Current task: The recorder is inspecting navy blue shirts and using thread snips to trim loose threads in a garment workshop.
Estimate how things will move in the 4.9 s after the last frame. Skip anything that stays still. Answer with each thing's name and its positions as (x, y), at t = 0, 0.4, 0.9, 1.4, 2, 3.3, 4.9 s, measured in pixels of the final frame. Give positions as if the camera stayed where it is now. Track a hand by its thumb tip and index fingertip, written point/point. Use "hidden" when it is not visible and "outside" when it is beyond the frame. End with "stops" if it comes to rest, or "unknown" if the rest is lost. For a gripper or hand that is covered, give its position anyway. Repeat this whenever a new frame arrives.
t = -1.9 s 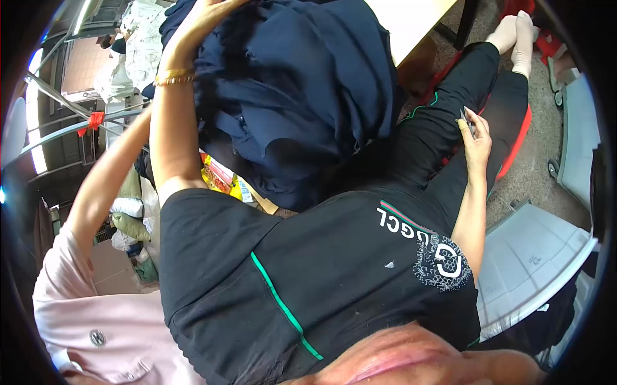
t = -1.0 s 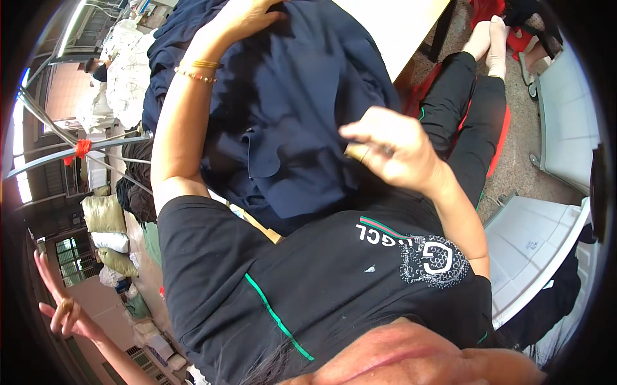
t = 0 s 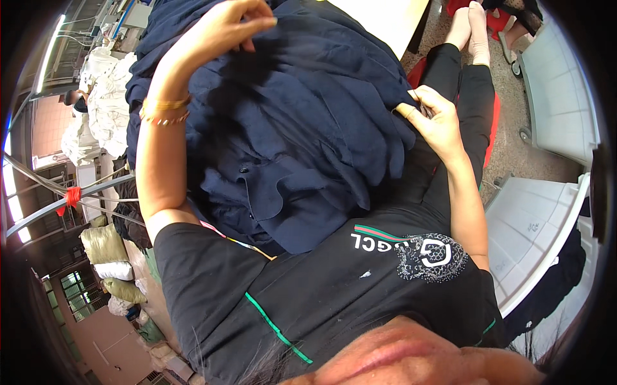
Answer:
metal thread snips: (425, 109) (457, 170) (426, 133) (410, 79) (393, 81) (395, 31) outside
navy blue shirt: (313, 87) (325, 91) (344, 93) (345, 83) (338, 92) (329, 70) (317, 74)
left hand: (273, 23)/(268, 23) outside (371, 52)/(376, 53) (364, 39)/(377, 37) (356, 57)/(369, 53) (329, 19)/(340, 26) (319, 33)/(315, 29)
right hand: (398, 107)/(406, 100) (409, 187)/(426, 162) (404, 146)/(406, 110) (400, 89)/(398, 57) (388, 89)/(381, 55) (377, 38)/(376, 10) outside

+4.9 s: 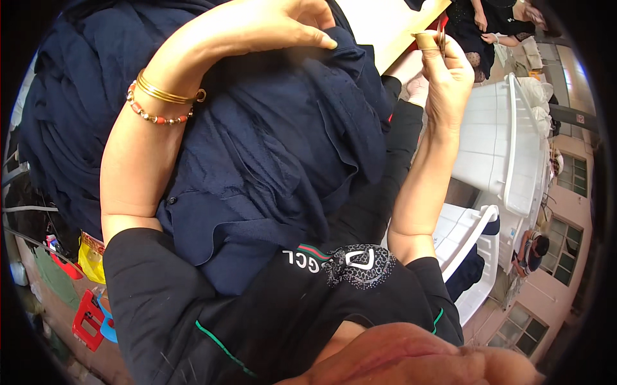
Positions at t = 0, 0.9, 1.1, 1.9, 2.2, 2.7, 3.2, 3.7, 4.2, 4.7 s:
metal thread snips: (442, 40) (441, 43) (439, 46) (364, 25) (347, 17) (345, 60) (373, 121) (387, 161) stops
navy blue shirt: (299, 82) (323, 74) (324, 72) (288, 64) (284, 66) (285, 77) (254, 52) outside (373, 17) (328, 47)
left hand: (334, 41)/(321, 31) (360, 41)/outside (348, 21)/outside (327, 5)/(329, 12) (322, 6)/(325, 15) (272, 27)/(275, 19) (242, 14)/outside unknown
right hand: (416, 36)/(414, 27) (422, 41)/(415, 41) (419, 40)/(411, 38) (352, 30)/(358, 5) (344, 27)/(348, 5) (337, 65)/(352, 55) (368, 137)/(378, 134) (382, 156)/(388, 151) stops

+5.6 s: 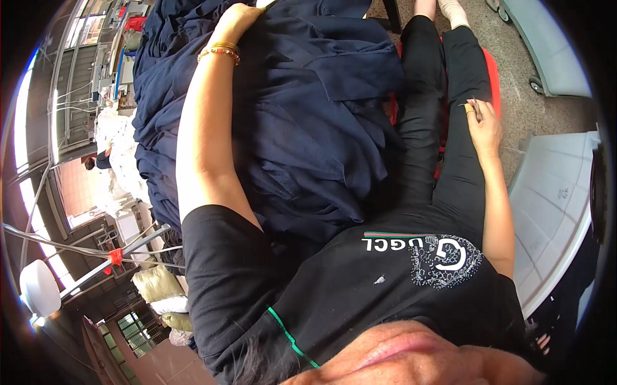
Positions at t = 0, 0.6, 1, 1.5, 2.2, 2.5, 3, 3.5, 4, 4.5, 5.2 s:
metal thread snips: (477, 111) (488, 116) (456, 84) (457, 44) (507, 69) (506, 61) (420, 55) (383, 81) (364, 74) (371, 66) (387, 55)
navy blue shirt: (299, 63) (311, 77) (327, 79) (319, 78) (351, 77) (356, 82) (326, 100) (320, 96) (317, 92) (315, 93) (322, 100)
left hand: (255, 13)/(250, 8) (285, 81)/(287, 55) (294, 81)/(297, 60) (269, 73)/(276, 56) (341, 83)/(324, 45) (346, 72)/(341, 40) (319, 75)/(332, 64) (322, 70)/(335, 61) (314, 68)/(330, 60) (323, 70)/(337, 62) (326, 64)/(336, 64)
right hand: (469, 106)/(472, 101) (477, 110)/(480, 103) (434, 80)/(435, 60) (430, 39)/(433, 36) (480, 68)/(470, 55) (470, 53)/(458, 39) (392, 50)/(401, 27) (367, 83)/(363, 53) (356, 82)/(350, 51) (346, 73)/(348, 48) (369, 60)/(365, 42)

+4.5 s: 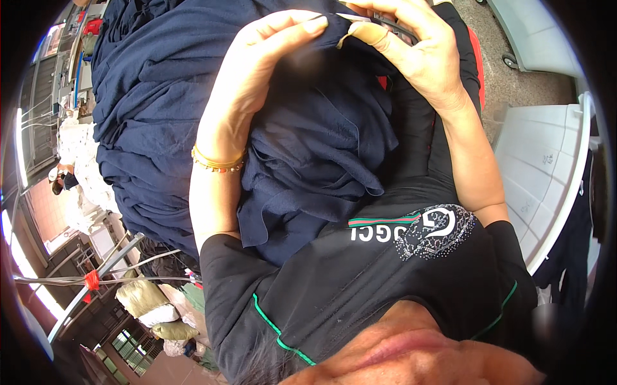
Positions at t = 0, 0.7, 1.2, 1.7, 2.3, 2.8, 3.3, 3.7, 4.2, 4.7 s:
metal thread snips: (378, 23) (388, 15) (373, 28) (361, 21) (473, 58) (451, 76) (441, 79) (400, 83) (389, 141) (392, 61)
navy blue shirt: (304, 58) (306, 69) (307, 68) (272, 20) (276, 48) (237, 24) (191, 10) hidden hidden hidden
navy blue shirt: hidden hidden hidden hidden hidden hidden (254, 122) (254, 122) (281, 143) (282, 105)
left hand: (314, 30)/(328, 22) (313, 27)/(323, 27) (313, 32)/(326, 28) (328, 58)/(333, 38) (261, 8)/outside outside outside (269, 105)/(274, 85) (300, 174)/(295, 162) (233, 51)/(240, 27)
right hand: (348, 31)/(348, 3) (365, 20)/(361, 1) (360, 39)/(345, 12) (360, 33)/(347, 15) (465, 62)/(463, 44) (443, 76)/(440, 62) (430, 79)/(429, 65) (400, 96)/(393, 67) (367, 157)/(355, 145) (372, 63)/(377, 64)

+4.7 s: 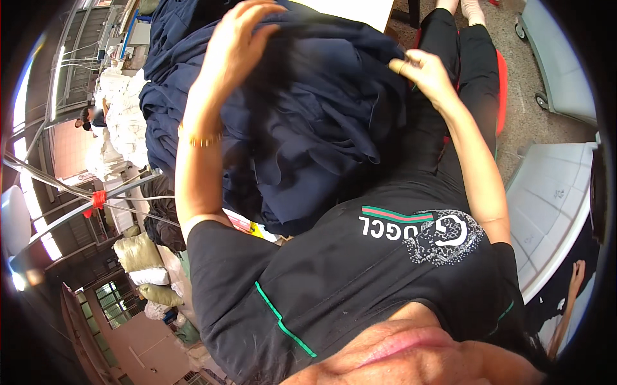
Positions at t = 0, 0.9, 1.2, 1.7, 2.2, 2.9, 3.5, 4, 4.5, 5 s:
metal thread snips: (413, 64) (375, 199) (361, 189) (480, 44) (459, 27) (408, 49) (401, 31) (391, 51) (402, 21) (372, 11)
navy blue shirt: (308, 87) (279, 114) (279, 117) (322, 77) (310, 19) (318, 55) (318, 57) (261, 49) (260, 47) (313, 57)
left hand: (273, 30)/(281, 12) (168, 139)/(172, 137) (181, 124)/(186, 117) (263, 94)/(256, 59) outside (320, 26)/(331, 11) (328, 27)/(342, 17) (342, 41)/(354, 36) (330, 8)/(343, 3) (328, 10)/(340, 3)
right hand: (393, 62)/(399, 65) (360, 204)/(358, 198) (352, 208)/(350, 199) (480, 57)/(451, 40) (450, 15)/(438, 3) (389, 56)/(391, 39) (387, 31)/(386, 20) (377, 54)/(381, 39) (390, 26)/(386, 6) (367, 17)/outside

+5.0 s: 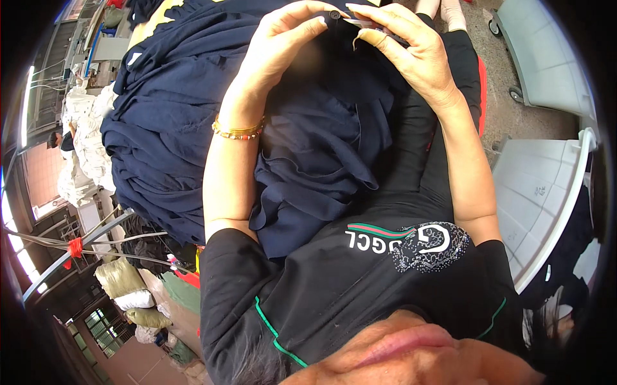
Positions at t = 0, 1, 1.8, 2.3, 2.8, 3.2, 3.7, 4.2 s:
metal thread snips: (371, 27) (361, 24) (397, 38) (415, 27) (425, 44) (412, 16) (373, 35) (385, 25)
navy blue shirt: (294, 72) (295, 70) (305, 73) (315, 70) (315, 67) (316, 71) (318, 65) (321, 63)
left hand: (317, 21)/(331, 13) (317, 23)/(328, 12) (324, 25)/(329, 24) (319, 0)/(337, 6) outside (316, 6)/(334, 4) (290, 7)/(302, 4) (296, 5)/(310, 1)
right hand: (365, 33)/(357, 6) (355, 31)/(347, 4) (360, 51)/(370, 18) (371, 35)/(382, 14) (389, 54)/(385, 43) (390, 20)/outside (363, 46)/(362, 19) (385, 35)/(383, 11)

